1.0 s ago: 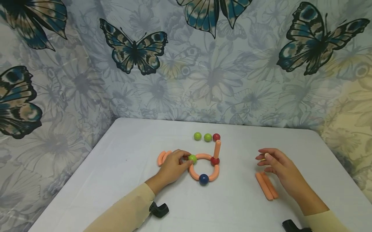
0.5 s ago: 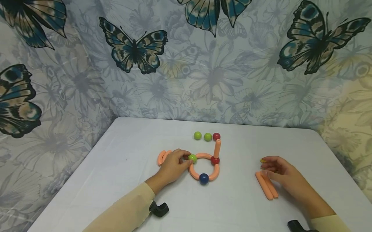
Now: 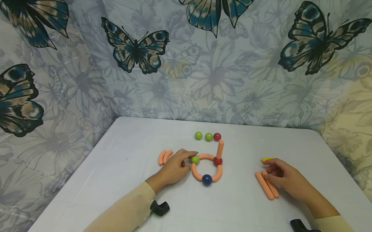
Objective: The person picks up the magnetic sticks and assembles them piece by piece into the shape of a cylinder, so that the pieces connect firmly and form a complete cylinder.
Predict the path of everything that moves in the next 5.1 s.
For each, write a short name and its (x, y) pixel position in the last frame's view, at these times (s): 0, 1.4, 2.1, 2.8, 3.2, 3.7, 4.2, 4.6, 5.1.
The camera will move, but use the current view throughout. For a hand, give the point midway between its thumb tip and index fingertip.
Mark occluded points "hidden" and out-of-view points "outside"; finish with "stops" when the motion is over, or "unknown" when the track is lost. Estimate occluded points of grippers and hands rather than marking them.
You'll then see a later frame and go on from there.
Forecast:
straight peach magnetic stick: (271, 185) (275, 177) (258, 161) (233, 160) (211, 159) (197, 154) (194, 154) (191, 150) (191, 150)
left hand: (199, 160) (203, 168) (203, 169) (203, 168) (203, 169) (200, 167) (198, 166) (196, 162) (196, 162)
right hand: (269, 170) (273, 165) (264, 152) (235, 155) (214, 155) (200, 153) (198, 154) (210, 150) (246, 149)

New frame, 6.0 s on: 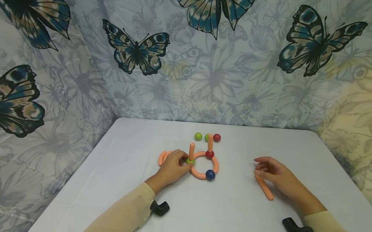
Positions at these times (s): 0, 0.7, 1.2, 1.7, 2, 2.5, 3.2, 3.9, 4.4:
straight peach magnetic stick: (264, 186) (267, 182) (255, 174) (241, 177) (232, 178) (216, 164) (211, 163) stops
right hand: (261, 166) (259, 169) (255, 164) (242, 170) (233, 172) (218, 160) (214, 160) (215, 158) (222, 144)

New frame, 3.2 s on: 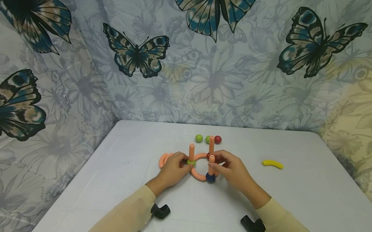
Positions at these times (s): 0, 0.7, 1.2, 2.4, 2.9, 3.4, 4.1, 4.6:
red magnetic ball: (218, 140) (218, 140) (218, 140) (218, 140) (218, 140) (219, 139) (220, 137) (222, 128)
right hand: (214, 162) (215, 160) (222, 146) (216, 148) (225, 138) (223, 136) (224, 135) (225, 126)

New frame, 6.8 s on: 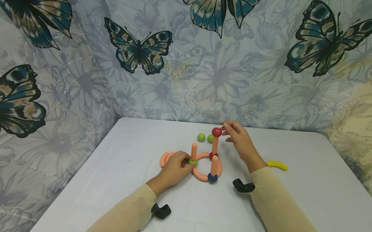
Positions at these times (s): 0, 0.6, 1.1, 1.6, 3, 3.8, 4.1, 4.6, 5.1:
green magnetic ball: (210, 139) (210, 139) (211, 138) hidden (203, 135) (196, 142) stops
right hand: (227, 124) (221, 136) (214, 137) (222, 134) (207, 134) (197, 141) (197, 140) (216, 125) (235, 116)

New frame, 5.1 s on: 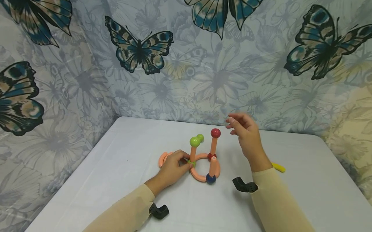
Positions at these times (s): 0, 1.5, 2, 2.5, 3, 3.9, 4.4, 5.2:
green magnetic ball: (201, 138) (201, 138) (203, 142) (214, 139) (227, 137) (225, 142) (218, 152) (216, 154)
right hand: (235, 117) (207, 137) (206, 142) (220, 137) (230, 135) (230, 143) (222, 152) (220, 162)

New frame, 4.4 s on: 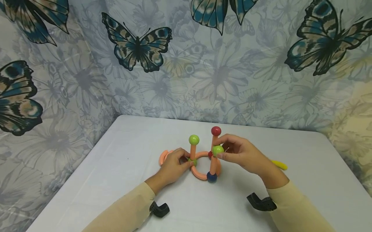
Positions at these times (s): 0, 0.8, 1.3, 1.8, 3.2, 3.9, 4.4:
curved peach magnetic stick: (162, 157) (162, 157) (162, 157) (162, 157) (161, 148) (169, 145) (179, 134)
left hand: (198, 161) (197, 161) (196, 155) (171, 135) (169, 144) (175, 142) (186, 132)
right hand: (222, 152) (220, 162) (218, 177) (217, 178) (223, 174) (225, 164) (223, 173)

